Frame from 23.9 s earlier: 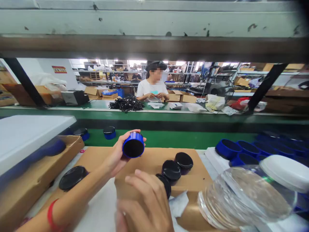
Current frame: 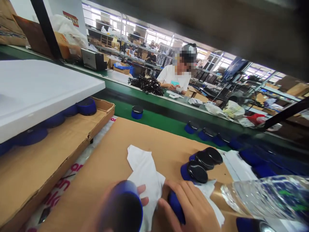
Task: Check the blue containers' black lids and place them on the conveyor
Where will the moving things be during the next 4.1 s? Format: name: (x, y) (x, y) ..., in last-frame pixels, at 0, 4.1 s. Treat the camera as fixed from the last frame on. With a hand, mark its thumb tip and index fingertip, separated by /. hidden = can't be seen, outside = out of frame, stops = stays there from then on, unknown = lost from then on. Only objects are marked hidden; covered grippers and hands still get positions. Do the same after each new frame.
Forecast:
blue container with black lid: (178, 205) (193, 214)
white wiping cloth: (211, 198) (208, 209)
right hand: (160, 203)/(165, 184) (205, 226)/(202, 191)

